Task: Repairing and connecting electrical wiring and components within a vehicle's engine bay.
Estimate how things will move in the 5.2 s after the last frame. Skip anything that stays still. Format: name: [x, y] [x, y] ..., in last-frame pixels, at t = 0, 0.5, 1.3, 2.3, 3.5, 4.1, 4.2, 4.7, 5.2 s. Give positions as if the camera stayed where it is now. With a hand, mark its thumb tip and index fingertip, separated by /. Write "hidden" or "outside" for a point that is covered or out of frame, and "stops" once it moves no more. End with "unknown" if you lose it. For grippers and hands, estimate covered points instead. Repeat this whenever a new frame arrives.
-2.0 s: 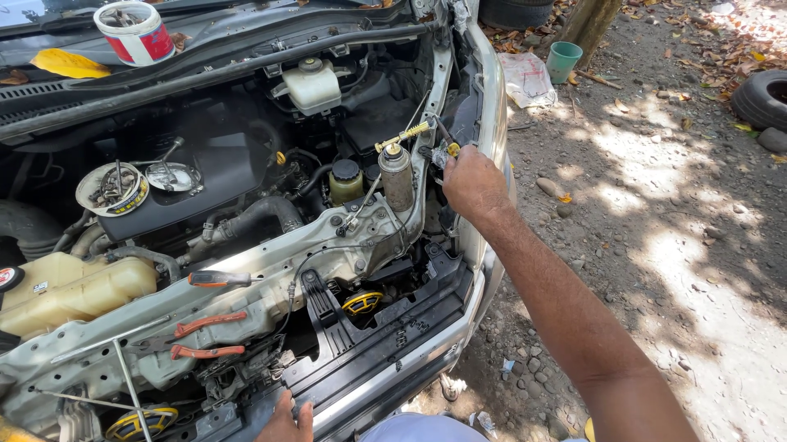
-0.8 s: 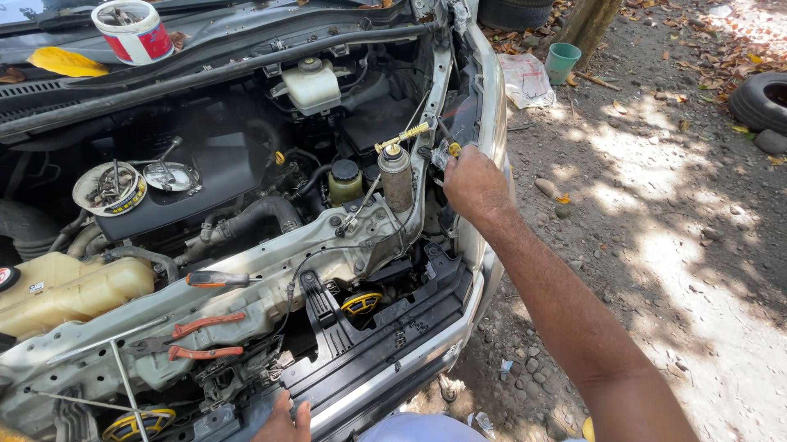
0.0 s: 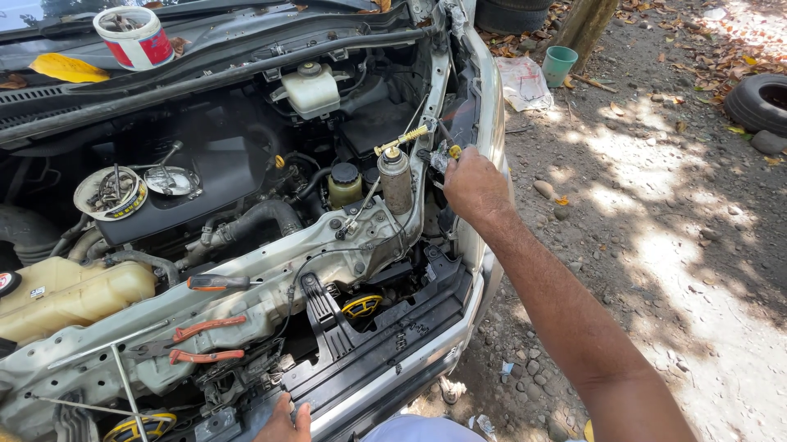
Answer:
yellow-handled needle-nose pliers: [451, 146] [452, 147] [450, 276] [416, 387] [412, 389] stops
right hand: [452, 163]/[464, 168] [451, 163]/[464, 169] [450, 289]/[460, 291] [416, 399]/[427, 402] [411, 401]/[422, 406] [416, 402]/[429, 399] [416, 401]/[426, 399] [411, 404]/[421, 405] [410, 406]/[420, 406]

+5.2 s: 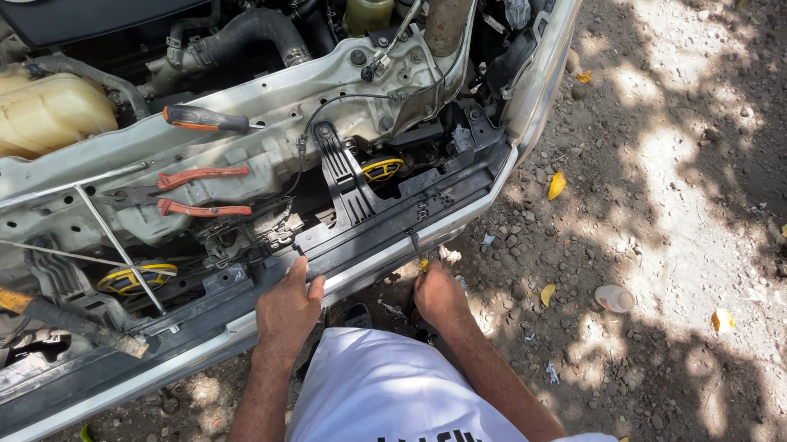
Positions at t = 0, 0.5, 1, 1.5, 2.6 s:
yellow-handled needle-nose pliers: [422, 260] [422, 258] [422, 259] [440, 290] [432, 252]
left hand: [320, 279]/[299, 260] [321, 280]/[299, 260] [328, 286]/[304, 261] [426, 306]/[414, 293] [436, 263]/[433, 261]
right hand: [423, 275]/[432, 275] [424, 284]/[432, 278] [423, 276]/[431, 269] [443, 307]/[440, 302] [442, 266]/[444, 260]

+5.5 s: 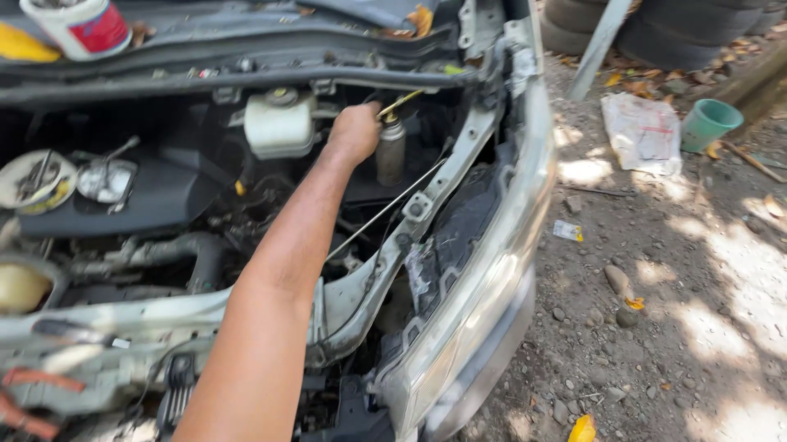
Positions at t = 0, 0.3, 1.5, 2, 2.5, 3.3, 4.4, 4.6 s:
yellow-handled needle-nose pliers: hidden [558, 432] [214, 70] [182, 73] hidden hidden hidden hidden
orange-handled cutting pliers: [31, 395] [31, 395] [31, 395] [31, 395] outside outside outside outside
gas canister torch with brass nozzle: [391, 147] [380, 154] hidden hidden [135, 249] hidden hidden hidden
left hand: [377, 121]/[380, 109] [372, 152]/[365, 133] outside outside/[54, 415] outside outside outside outside

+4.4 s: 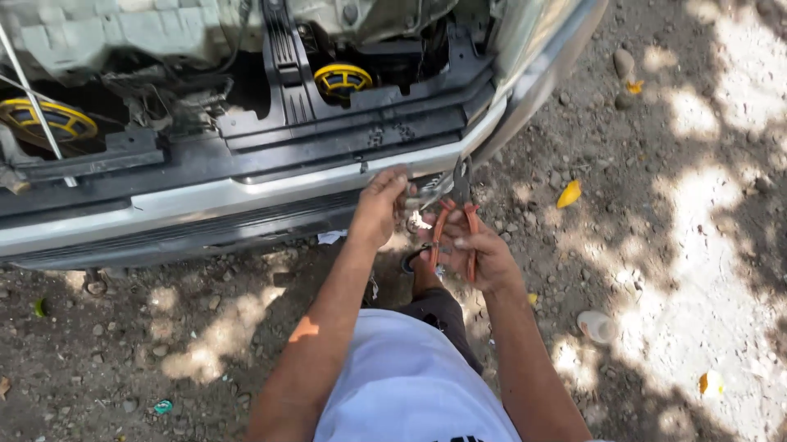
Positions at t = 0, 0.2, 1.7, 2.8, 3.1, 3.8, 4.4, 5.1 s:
orange-handled cutting pliers: [457, 221] [453, 220] [427, 178] [423, 172] [422, 177] [454, 219] [439, 208] [429, 200]
left hand: [400, 177]/[406, 168] [396, 154]/[400, 143] [415, 165]/[422, 169] [410, 162]/[424, 169] [408, 164]/[422, 173] [413, 161]/[408, 144] [412, 163]/[405, 139] [397, 157]/[398, 140]
right hand: [458, 242]/[450, 217] [452, 236]/[443, 215] [422, 200]/[421, 194] [422, 207]/[417, 178] [415, 209]/[424, 172] [452, 247]/[443, 218] [445, 231]/[429, 199] [442, 218]/[422, 193]

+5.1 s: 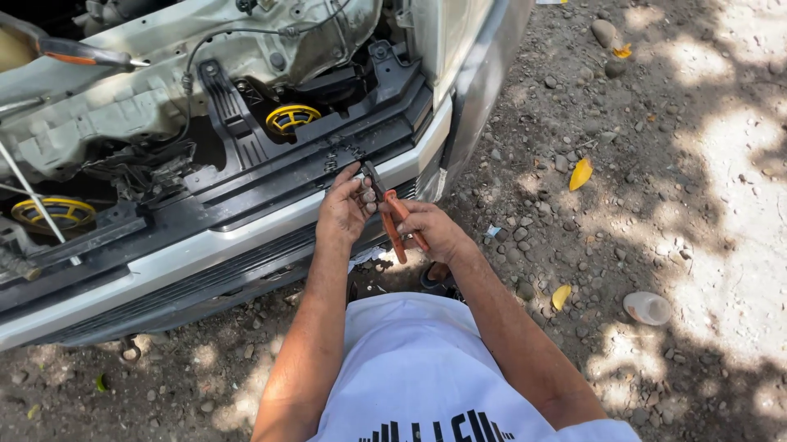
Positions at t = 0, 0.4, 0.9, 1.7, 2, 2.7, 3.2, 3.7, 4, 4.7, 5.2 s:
orange-handled cutting pliers: [391, 212] [380, 204] [382, 207] [381, 206] [379, 201] [395, 203] [386, 198] [389, 198] [391, 195] [406, 264] [406, 264]
left hand: [355, 180]/[357, 164] [354, 179]/[355, 172] [363, 178]/[358, 170] [361, 179]/[357, 173] [362, 179]/[359, 174] [355, 173]/[361, 170] [355, 163]/[358, 171] [358, 163]/[360, 171] [359, 163]/[362, 171] [374, 226]/[382, 229] [397, 298]/[395, 298]
right hand: [403, 227]/[384, 207] [395, 216]/[372, 199] [391, 217]/[374, 200] [385, 223]/[372, 208] [379, 224]/[376, 216] [397, 224]/[393, 204] [383, 221]/[393, 195] [385, 221]/[390, 195] [384, 217]/[396, 187] [473, 264]/[476, 263] [471, 321]/[475, 318]

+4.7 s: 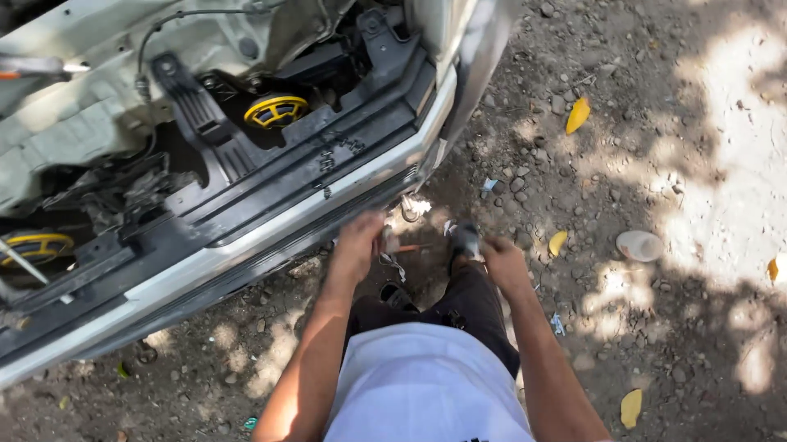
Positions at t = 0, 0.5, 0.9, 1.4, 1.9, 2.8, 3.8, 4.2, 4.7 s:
orange-handled cutting pliers: [403, 247] [403, 247] [403, 247] [412, 254] [417, 249] [398, 226] [257, 61] [256, 58] [264, 36]
left hand: [378, 217]/[386, 218] [401, 267]/[399, 266] [404, 254]/[402, 249] [416, 258]/[409, 253] [429, 254]/[422, 254] [431, 283]/[425, 262] [356, 200]/[358, 178] stops
right hand: [483, 244]/[485, 240] [478, 287]/[481, 281] [483, 245]/[485, 238] [481, 236]/[481, 233] [483, 234]/[480, 233] [443, 282]/[427, 268] [356, 241]/[358, 218] [353, 236]/[352, 211] [352, 237]/[354, 221]

